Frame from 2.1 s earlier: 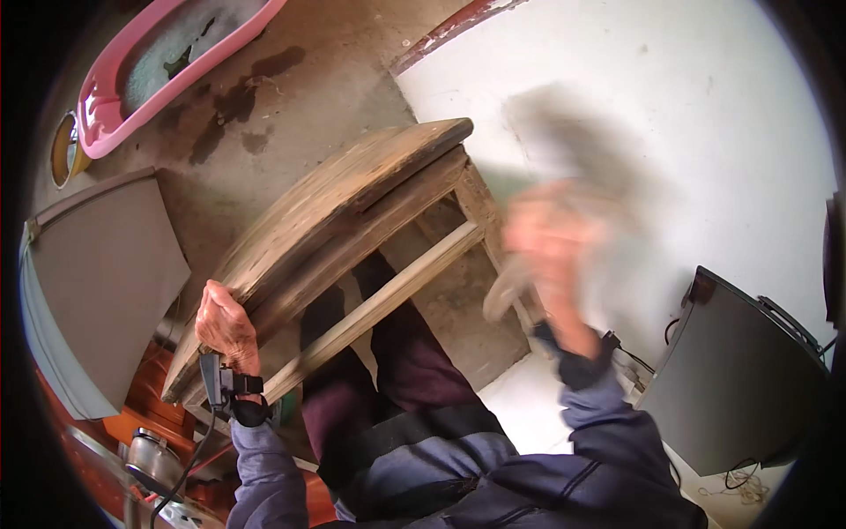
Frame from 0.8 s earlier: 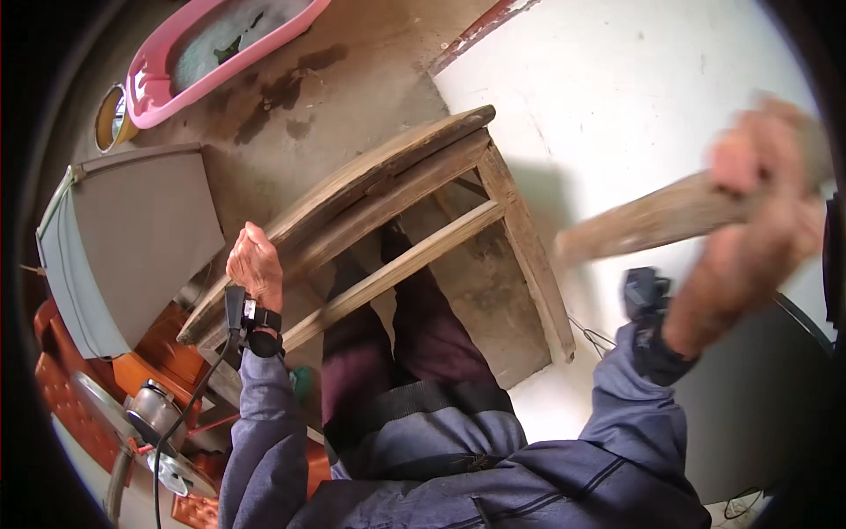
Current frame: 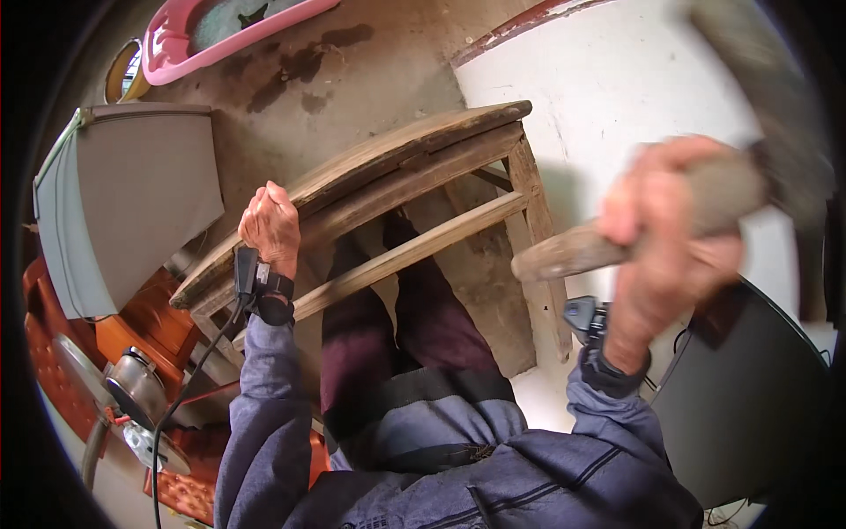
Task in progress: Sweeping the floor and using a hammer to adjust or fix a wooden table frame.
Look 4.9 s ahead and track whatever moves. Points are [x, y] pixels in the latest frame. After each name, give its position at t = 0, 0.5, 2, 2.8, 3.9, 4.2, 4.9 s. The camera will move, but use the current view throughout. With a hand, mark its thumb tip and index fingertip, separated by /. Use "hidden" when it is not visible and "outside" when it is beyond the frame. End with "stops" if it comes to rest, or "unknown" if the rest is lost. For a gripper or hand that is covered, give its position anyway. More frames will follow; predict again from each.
sledgehammer with wooden handle: [720, 192] [461, 214] [537, 313] [528, 329] [355, 297] [122, 405] [98, 386]
left hand: [272, 185]/[275, 197] [277, 185]/[279, 191] [160, 268]/[172, 263] [224, 245]/[226, 239] [215, 296]/[187, 283] [232, 299]/[189, 282] [232, 296]/[194, 279]
right hand: [650, 164]/[652, 157] [447, 220]/[457, 219] [519, 325]/[519, 320] [500, 336]/[499, 337] [361, 313]/[337, 297] [147, 392]/[127, 391] [114, 390]/[115, 376]

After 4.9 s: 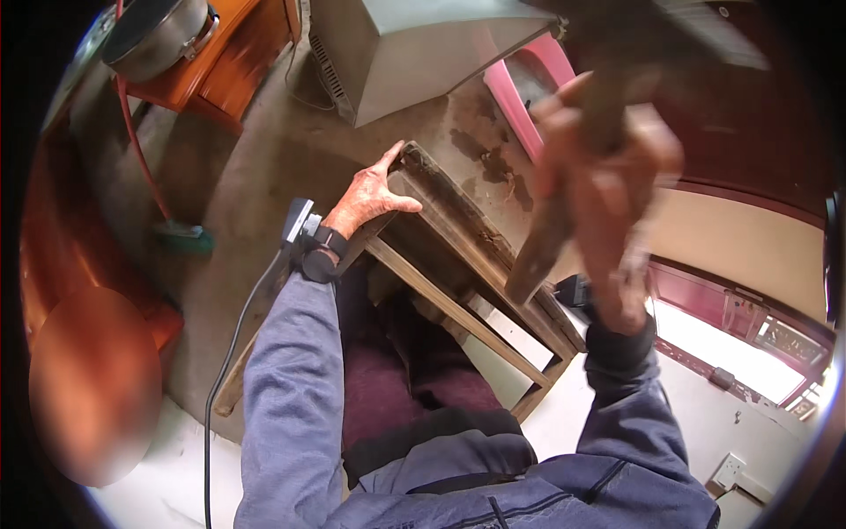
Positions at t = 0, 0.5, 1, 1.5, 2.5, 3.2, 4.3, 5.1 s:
sledgehammer with wooden handle: [601, 112] [483, 195] [738, 122] [494, 235] [511, 337] [504, 339] [500, 325] [559, 348]
left hand: [417, 209]/[400, 143] [420, 204]/[406, 139] [415, 205]/[399, 140] [415, 200]/[396, 139] [349, 137]/[354, 146] [396, 146]/[380, 153] [507, 265]/[515, 246] [530, 307]/[534, 281]
right hand: [566, 121]/[555, 118] [468, 210]/[463, 206] [700, 147]/[682, 121] [477, 249]/[477, 253] [494, 333]/[503, 324] [498, 339]/[499, 324] [494, 333]/[500, 327] [555, 344]/[553, 350]

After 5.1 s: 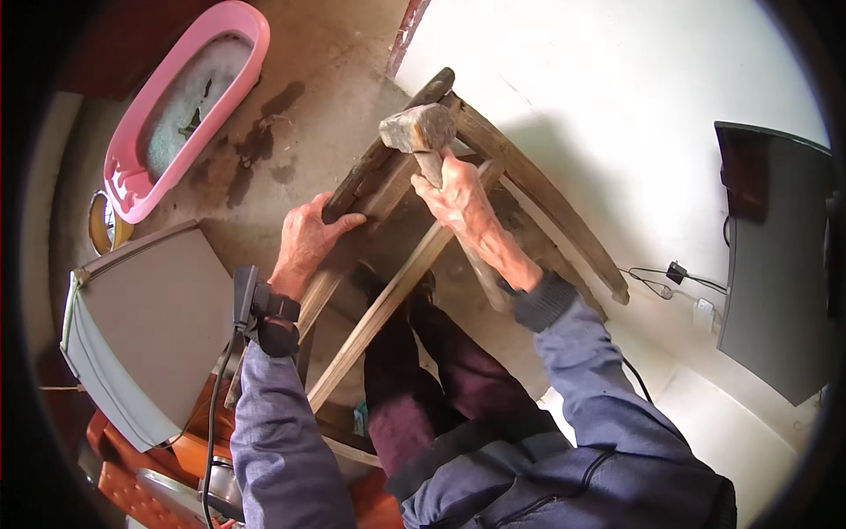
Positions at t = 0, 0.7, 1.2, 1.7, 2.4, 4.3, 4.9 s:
sledgehammer with wooden handle: [431, 161] [763, 46] [473, 144] [759, 135] [606, 237] [464, 135] [740, 155]
left hand: [359, 219]/[329, 197] [344, 196]/[324, 205] [354, 192]/[333, 204] [354, 197]/[331, 204] [313, 207]/[315, 196] [343, 203]/[346, 191] [312, 201]/[307, 186]

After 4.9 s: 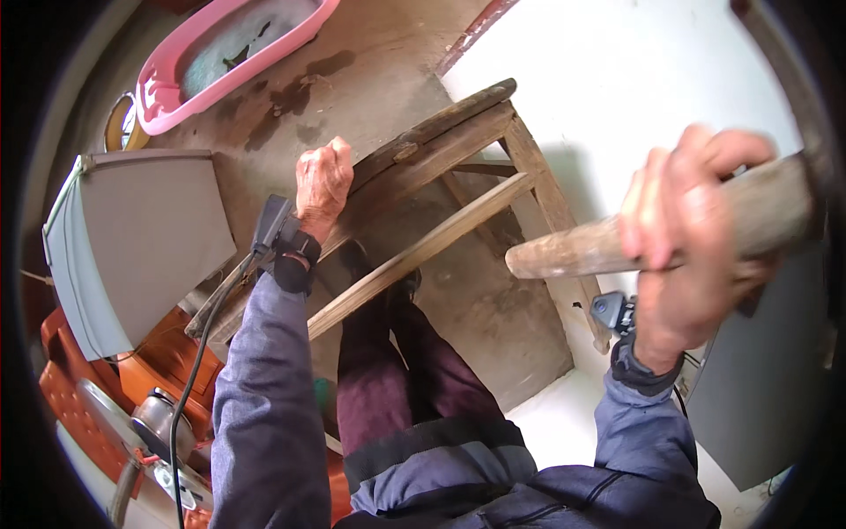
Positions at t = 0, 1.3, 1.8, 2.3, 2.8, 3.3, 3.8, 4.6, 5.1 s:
sledgehammer with wooden handle: [753, 209] [561, 206] [545, 163] [553, 190] [554, 176] [549, 159] [575, 262] [502, 331] [464, 323]
left hand: [340, 161]/[341, 145] [425, 160]/[381, 159] [422, 173]/[389, 165] [402, 148]/[399, 153] [362, 175]/[358, 180] [264, 296]/[251, 273] [254, 296]/[245, 273] [439, 452]/[430, 448] [466, 473]/[466, 467]
right hand: [636, 169]/[644, 164] [523, 215]/[532, 205] [520, 172]/[521, 168] [521, 198]/[520, 196] [526, 186]/[526, 185] [524, 166]/[529, 156] [559, 274]/[562, 269] [497, 334]/[501, 336] [459, 325]/[463, 326]

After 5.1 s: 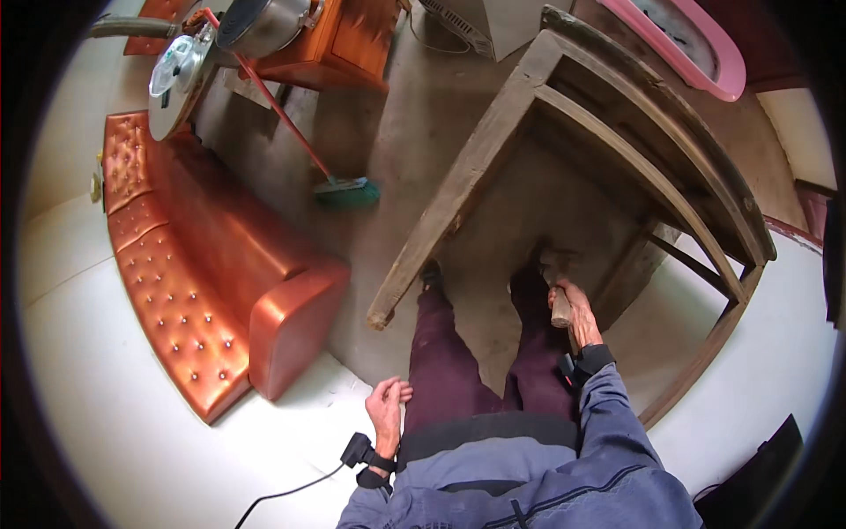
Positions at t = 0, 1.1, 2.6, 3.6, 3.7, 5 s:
sledgehammer with wooden handle: [559, 284] [342, 242] hidden hidden hidden hidden
broom with red handle and green head: [284, 116] [284, 116] [284, 116] [360, 357] [355, 364] [512, 357]
left hand: [396, 381]/[401, 377] [258, 307]/[261, 302] [277, 91]/[287, 93] [348, 320]/[354, 322] [347, 335]/[352, 337] [501, 381]/[486, 382]
right hand: [555, 280]/[555, 285] [341, 257]/[341, 259] [313, 343]/[318, 335] [281, 414]/[291, 408] [289, 421]/[300, 417] [444, 404]/[440, 389]

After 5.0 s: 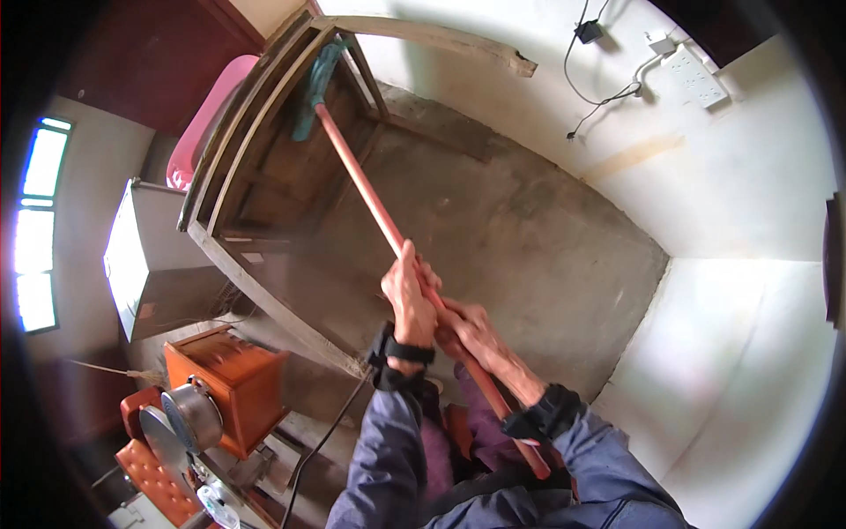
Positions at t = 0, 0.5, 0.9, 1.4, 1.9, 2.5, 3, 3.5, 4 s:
broom with red handle and green head: [391, 235] [394, 297] [406, 230] [451, 241] [404, 240] [421, 233] [376, 301] [392, 293] [391, 309]
left hand: [406, 243]/[416, 261] [435, 320]/[445, 338] [423, 228]/[425, 238] [491, 287]/[486, 293] [528, 377]/[529, 376] [441, 226]/[436, 231] [412, 305]/[410, 314] [408, 294]/[408, 302] [414, 320]/[412, 326]
right hand: [441, 310]/[429, 316] [505, 431]/[508, 394] [493, 403]/[494, 391] [524, 455]/[523, 445] [543, 464]/[547, 457] [502, 395]/[515, 393] [517, 410]/[521, 404] [459, 405]/[474, 404] [449, 402]/[463, 404]

